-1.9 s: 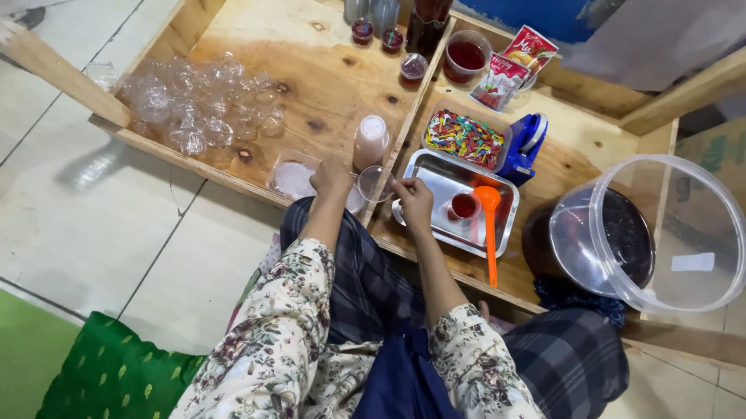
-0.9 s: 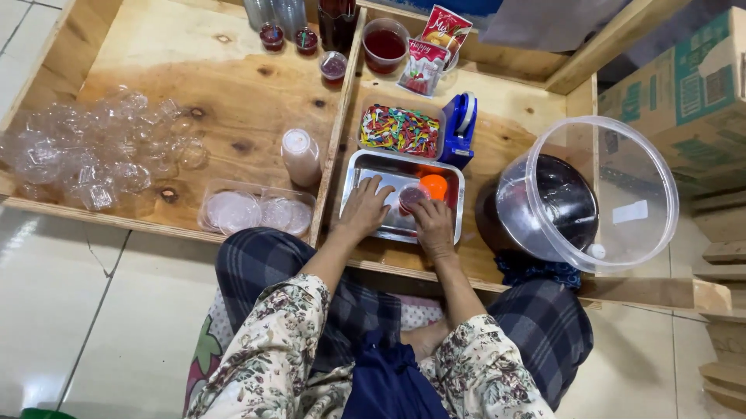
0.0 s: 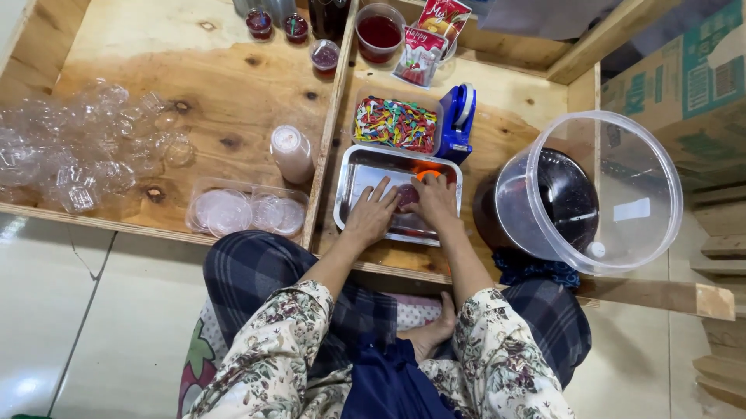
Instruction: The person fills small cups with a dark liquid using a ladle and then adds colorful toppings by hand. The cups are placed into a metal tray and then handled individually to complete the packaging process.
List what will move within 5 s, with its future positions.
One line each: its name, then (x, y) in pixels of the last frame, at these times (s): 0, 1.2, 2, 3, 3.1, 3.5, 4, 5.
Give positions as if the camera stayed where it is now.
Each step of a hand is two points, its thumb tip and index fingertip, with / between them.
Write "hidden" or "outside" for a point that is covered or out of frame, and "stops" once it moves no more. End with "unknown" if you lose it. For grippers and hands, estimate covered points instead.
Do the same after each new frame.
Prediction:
small clear cup of red liquid: (406, 198) (402, 203) (390, 189) (387, 182) (388, 182) (389, 186) stops
round clear plastic lid: (406, 196) (402, 201) (390, 185) (386, 177) (386, 177) (387, 181) (388, 183) (387, 189)
left hand: (389, 217)/(398, 195) (396, 217)/(390, 185) (376, 201)/(384, 175) (370, 195)/(382, 180) (371, 195)/(381, 181) (385, 201)/(387, 171) (386, 204)/(388, 170) (394, 204)/(387, 162)
right hand: (406, 210)/(413, 181) (408, 218)/(406, 184) (387, 199)/(405, 172) (381, 131)/(387, 140) (379, 130)/(390, 142) (396, 131)/(403, 149) (404, 146)/(397, 137) (402, 190)/(404, 182)

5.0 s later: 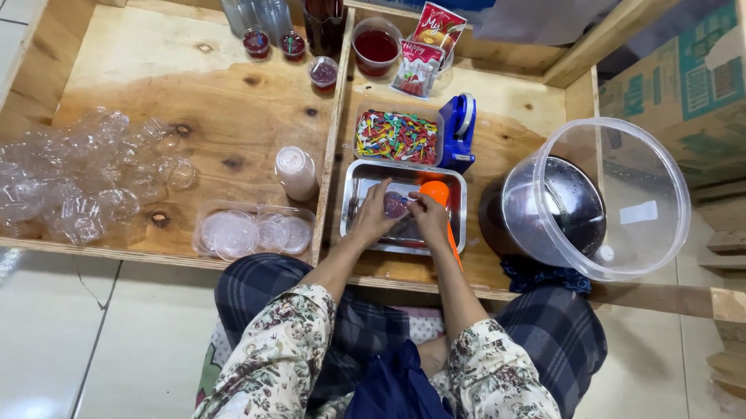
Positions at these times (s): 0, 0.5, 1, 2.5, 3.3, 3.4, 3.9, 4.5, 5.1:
small clear cup of red liquid: (395, 207) (380, 177) (307, 105) (295, 93) (286, 75) stops
round clear plastic lid: (395, 205) (379, 174) (304, 101) (292, 88) (285, 71) stops
tiny blue plastic spoon: (403, 201) (384, 164) (305, 91) (291, 81) (283, 67) stops
small clear plastic cup: hidden hidden hidden hidden hidden hidden (322, 153) (406, 205) (444, 212)
small clear plastic cup: hidden hidden hidden hidden hidden hidden (298, 163) (383, 216) (409, 217)
left hand: (402, 220)/(393, 178) (393, 192)/(378, 144) (297, 105)/(291, 97) (286, 100)/(273, 92) (247, 146)/(257, 148) (250, 151)/(258, 154) (262, 162)/(257, 152) (326, 195)/(328, 173) (394, 226)/(398, 206)
right hand: (409, 204)/(410, 196) (395, 169)/(395, 162) (319, 96)/(320, 92) (317, 111)/(311, 94) (271, 178)/(269, 134) (273, 183)/(262, 140) (322, 153)/(331, 123) (412, 187)/(419, 172) (465, 207)/(458, 202)

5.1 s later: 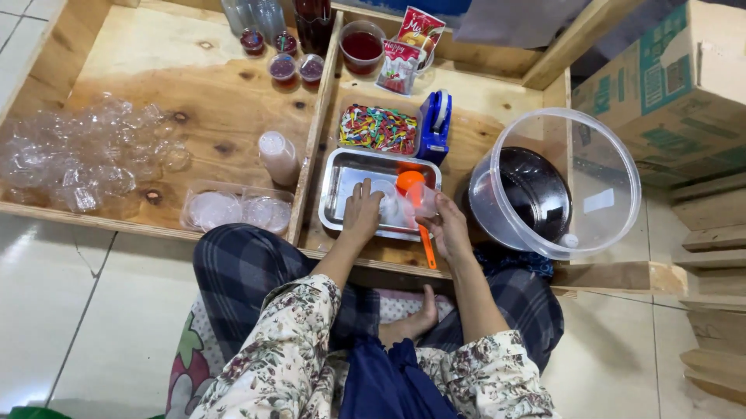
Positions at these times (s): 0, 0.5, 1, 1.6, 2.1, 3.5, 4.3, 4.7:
orange plastic ladle: (421, 221) (421, 221) (421, 221) (437, 198) (560, 194) (498, 192) (499, 186) (510, 211)
small clear plastic cup: (422, 200) (422, 193) (419, 184) (409, 155) (419, 167) (428, 189) (435, 199) (442, 199)
small clear plastic cup: (389, 205) (354, 174) stops
left hand: (377, 215)/(381, 196) (358, 187)/(357, 163) (433, 201)/(410, 173) (428, 171)/(399, 141) (437, 182)/(408, 151) (443, 206)/(419, 172) (448, 217)/(427, 182) (454, 218)/(433, 184)
right hand: (440, 195)/(435, 192) (443, 189)/(437, 188) (444, 190)/(434, 197) (444, 230)/(448, 214) (574, 238)/(582, 218) (513, 189)/(515, 190) (514, 185)/(513, 184) (519, 209)/(524, 207)

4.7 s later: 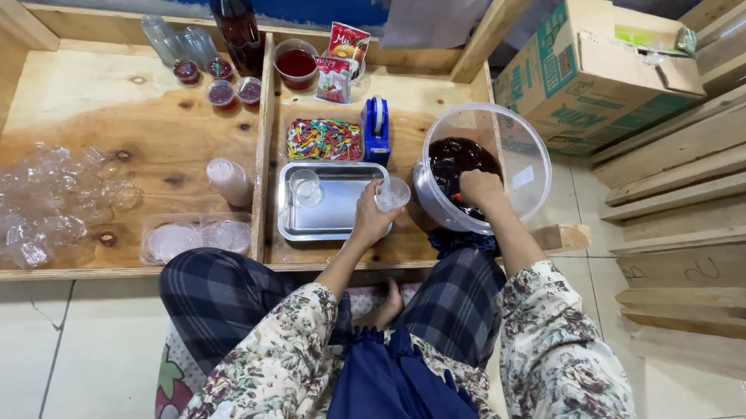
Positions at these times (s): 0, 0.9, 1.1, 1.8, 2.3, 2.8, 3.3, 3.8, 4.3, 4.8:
orange plastic ladle: (458, 197) (455, 203) (472, 198) (444, 191) (448, 188) (452, 186) (457, 183) (474, 161) (494, 170) (514, 174)
small clear plastic cup: (392, 194) (393, 199) (392, 198) (393, 199) (387, 199) (395, 199) (394, 199) (397, 202) (400, 199) (406, 182)
left hand: (405, 211)/(382, 181) (406, 215)/(384, 184) (404, 215)/(383, 184) (405, 215)/(384, 185) (400, 214)/(377, 183) (406, 215)/(386, 184) (407, 216)/(384, 184) (410, 218)/(388, 186) (413, 217)/(391, 185) (421, 201)/(395, 168)
right hand: (465, 194)/(470, 192) (467, 200)/(468, 198) (489, 186)/(488, 187) (454, 186)/(454, 187) (486, 165)/(485, 168) (455, 193)/(458, 194) (464, 186)/(467, 184) (484, 170)/(482, 163) (522, 171)/(515, 171) (571, 185)/(561, 183)

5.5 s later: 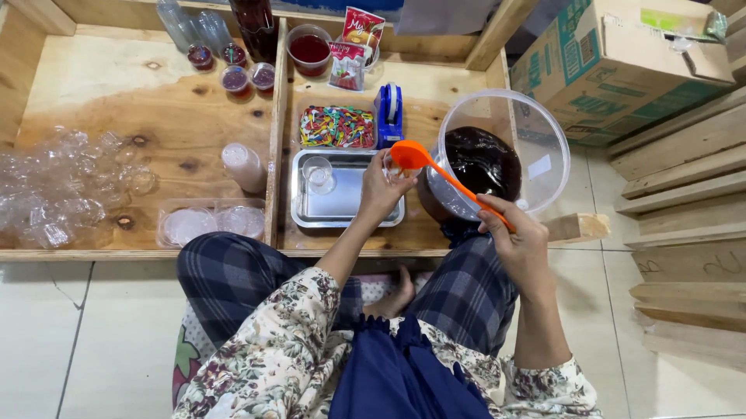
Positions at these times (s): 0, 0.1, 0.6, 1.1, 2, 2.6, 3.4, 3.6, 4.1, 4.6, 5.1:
orange plastic ladle: (449, 180) (443, 180) (496, 170) (488, 180) (443, 184) (506, 166) (512, 173) (509, 170) (447, 177) (507, 166) (476, 179)
right hand: (480, 210)/(477, 196) (477, 217)/(475, 204) (522, 182)/(517, 180) (528, 185)/(518, 182) (476, 215)/(475, 205) (543, 183)/(535, 183) (577, 181)/(562, 181) (580, 179)/(566, 178) (482, 210)/(482, 197) (569, 196)/(548, 190) (500, 174)/(491, 178)

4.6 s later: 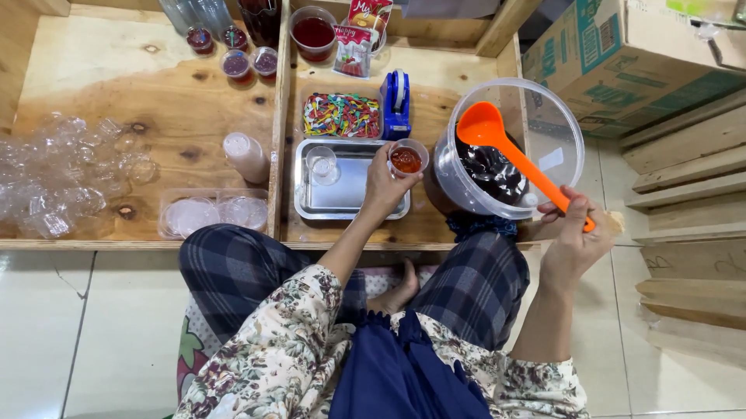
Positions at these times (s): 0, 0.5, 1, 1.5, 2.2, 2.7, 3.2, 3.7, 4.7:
orange plastic ladle: (521, 161) (486, 173) (523, 171) (487, 167) (413, 168) (403, 173) (381, 171) (387, 168) (373, 193)
small clear plastic cup: (407, 159) (405, 161) (414, 162) (406, 158) (363, 163) (363, 165) (360, 170) (356, 173) (344, 178)
left hand: (423, 176)/(395, 144) (419, 177)/(392, 145) (425, 182)/(402, 148) (424, 173)/(397, 142) (384, 177)/(357, 151) (382, 180)/(358, 154) (377, 183)/(355, 160) (371, 187)/(351, 162) (262, 189)/(267, 187)
right hand: (586, 194)/(563, 186) (511, 168)/(501, 172) (595, 178)/(577, 179) (562, 173)/(541, 171) (465, 180)/(457, 172) (433, 195)/(431, 186) (400, 214)/(401, 204) (401, 204)/(402, 194) (298, 201)/(293, 196)

